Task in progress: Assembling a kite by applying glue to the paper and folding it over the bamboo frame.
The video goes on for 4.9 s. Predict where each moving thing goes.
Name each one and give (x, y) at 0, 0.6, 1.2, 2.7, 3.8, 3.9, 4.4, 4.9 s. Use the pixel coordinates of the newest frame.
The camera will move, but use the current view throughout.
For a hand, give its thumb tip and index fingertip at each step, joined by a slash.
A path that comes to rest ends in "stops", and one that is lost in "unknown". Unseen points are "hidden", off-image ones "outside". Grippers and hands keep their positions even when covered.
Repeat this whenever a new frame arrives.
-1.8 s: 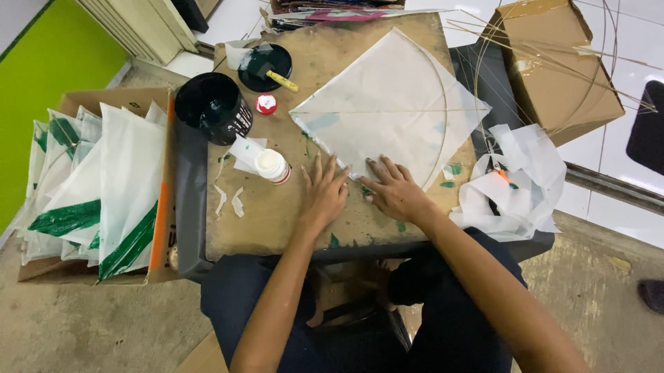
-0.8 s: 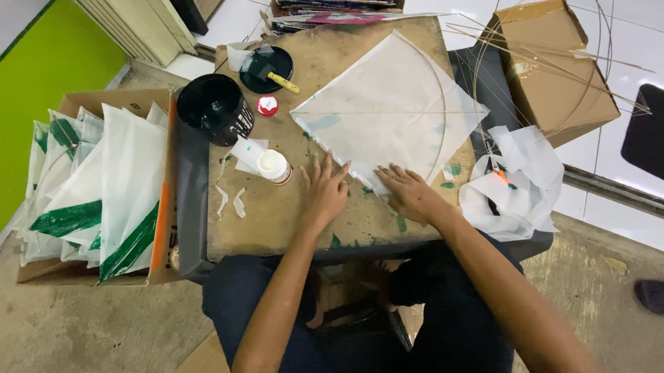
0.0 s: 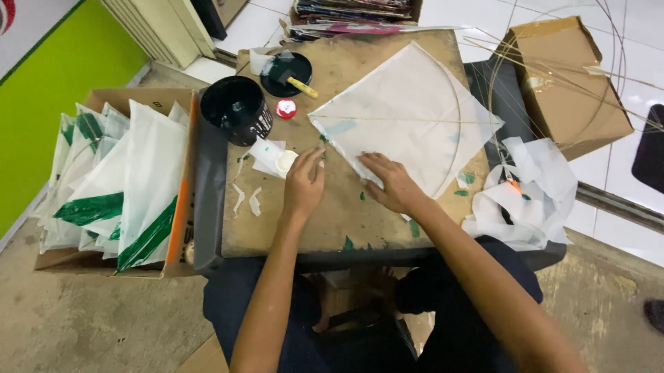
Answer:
white diamond kite with bamboo frame: (411, 123) (409, 125) (409, 125) (407, 128) (407, 110) stops
small white glue jar: (287, 163) (290, 166) (301, 171) stops
left hand: (321, 163)/(324, 147) (284, 176)/(274, 152) (297, 185)/(293, 155) (315, 173)/(296, 144) (367, 186)/(373, 167) (367, 185)/(374, 166) (370, 185)/(372, 167) (372, 180)/(379, 165)
right hand: (367, 182)/(359, 157) (316, 186)/(304, 167) (317, 186)/(303, 169) (367, 171)/(360, 151) (390, 213)/(388, 185) (391, 212)/(388, 186) (413, 226)/(407, 202) (415, 208)/(402, 177)

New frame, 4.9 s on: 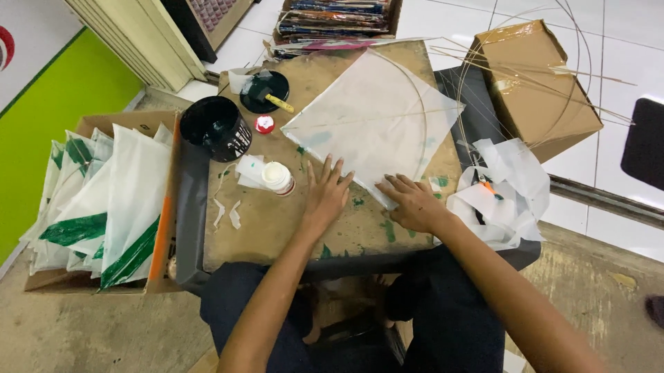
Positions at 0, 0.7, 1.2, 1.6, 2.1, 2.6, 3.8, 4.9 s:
white diamond kite with bamboo frame: (378, 123) (373, 124) (373, 124) (372, 123) (363, 125) (362, 128) (367, 125) (362, 129)
left hand: (347, 188)/(353, 173) (339, 196)/(348, 181) (346, 201)/(349, 183) (357, 200)/(359, 183) (349, 200)/(361, 176) (343, 208)/(360, 191) (377, 191)/(379, 185) (263, 196)/(253, 168)
right hand: (389, 214)/(375, 184) (381, 220)/(382, 179) (381, 233)/(379, 197) (383, 237)/(385, 202) (385, 218)/(388, 183) (413, 208)/(405, 172) (419, 205)/(416, 171) (297, 192)/(278, 173)

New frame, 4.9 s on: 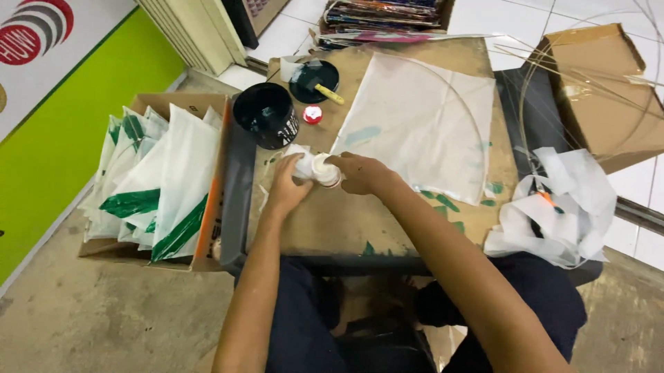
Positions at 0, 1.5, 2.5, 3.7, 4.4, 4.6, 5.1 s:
left hand: (310, 183)/(302, 155) (387, 178)/(391, 168) (435, 201)/(445, 186) (428, 201)/(443, 187) (431, 200)/(442, 187) (431, 198)/(444, 185) (431, 197)/(437, 187)
right hand: (345, 183)/(328, 162) (456, 205)/(464, 166) (467, 218)/(483, 191) (453, 213)/(479, 187) (455, 212)/(484, 188) (461, 206)/(488, 183) (467, 219)/(481, 198)

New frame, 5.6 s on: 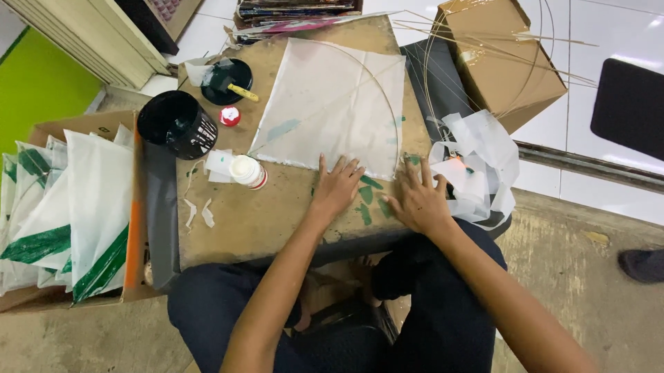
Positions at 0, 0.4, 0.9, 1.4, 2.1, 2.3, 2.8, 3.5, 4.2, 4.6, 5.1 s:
left hand: (357, 182)/(363, 171) (365, 181)/(366, 167) (380, 181)/(381, 170) (387, 177)/(391, 169) (390, 178)/(388, 176) (389, 179)/(388, 173) (377, 184)/(380, 175) (381, 176)/(381, 170) (375, 169)/(381, 163) (363, 175)/(366, 164) (336, 180)/(338, 168)
right hand: (384, 197)/(399, 175) (392, 193)/(401, 169) (400, 185)/(408, 159) (400, 189)/(398, 161) (400, 190)/(401, 156) (397, 190)/(400, 156) (398, 181)/(399, 152) (397, 180)/(397, 154) (400, 174)/(398, 150) (398, 176)/(398, 150) (398, 165)/(393, 144)

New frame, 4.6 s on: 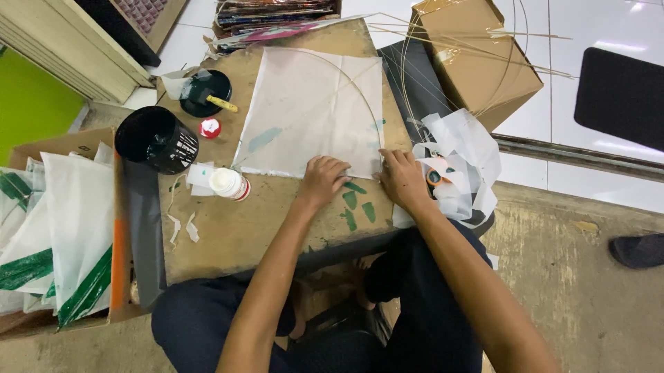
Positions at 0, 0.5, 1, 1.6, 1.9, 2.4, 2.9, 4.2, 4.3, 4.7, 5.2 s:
small white glue jar: (229, 184) (229, 184) (229, 184) (229, 184) (229, 184) (229, 184) (229, 184) (229, 184) (229, 184) (220, 184) (201, 186)
left hand: (347, 178)/(349, 166) (320, 185)/(322, 172) (325, 183)/(331, 169) (326, 185)/(335, 169) (334, 185)/(341, 175) (330, 176)/(341, 169) (323, 184)/(322, 167) (295, 182)/(301, 169) (288, 179)/(297, 170) (274, 177)/(283, 168) (252, 185)/(259, 169)
right hand: (382, 177)/(380, 151) (380, 166)/(373, 146) (351, 179)/(342, 157) (360, 175)/(349, 155) (366, 177)/(353, 158) (365, 171)/(356, 153) (368, 171)/(356, 154) (360, 170)/(350, 151) (362, 167)/(351, 152) (347, 170)/(347, 151) (343, 173)/(345, 150)

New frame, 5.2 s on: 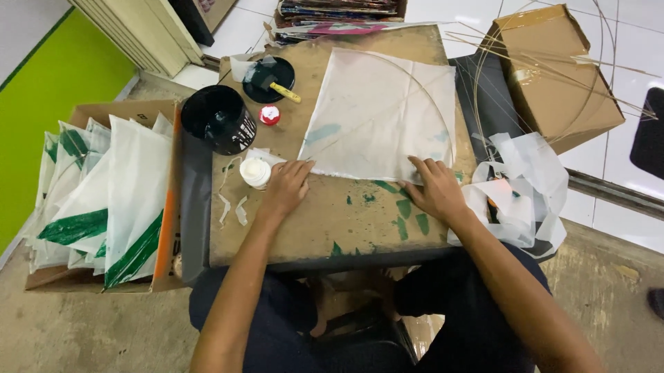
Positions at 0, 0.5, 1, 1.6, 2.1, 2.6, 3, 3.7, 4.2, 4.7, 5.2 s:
white diamond kite with bamboo frame: (384, 116) (383, 118) (381, 121) (383, 119) (383, 117) (381, 122) (372, 133) stops
left hand: (305, 180)/(314, 165) (311, 179)/(320, 167) (338, 184)/(341, 169) (346, 172)/(353, 163) (325, 171)/(336, 157) (311, 178)/(327, 161) (313, 199)/(327, 173) (333, 200)/(334, 175) (315, 193)/(322, 171) (296, 196)/(303, 185) (302, 198)/(302, 177)
right hand: (401, 181)/(408, 158) (381, 186)/(374, 166) (384, 178)/(379, 162) (390, 176)/(384, 157) (392, 176)/(382, 158) (373, 181)/(368, 159) (367, 191)/(361, 169) (363, 193)/(359, 168) (373, 187)/(369, 167) (349, 199)/(339, 179) (324, 196)/(317, 170)

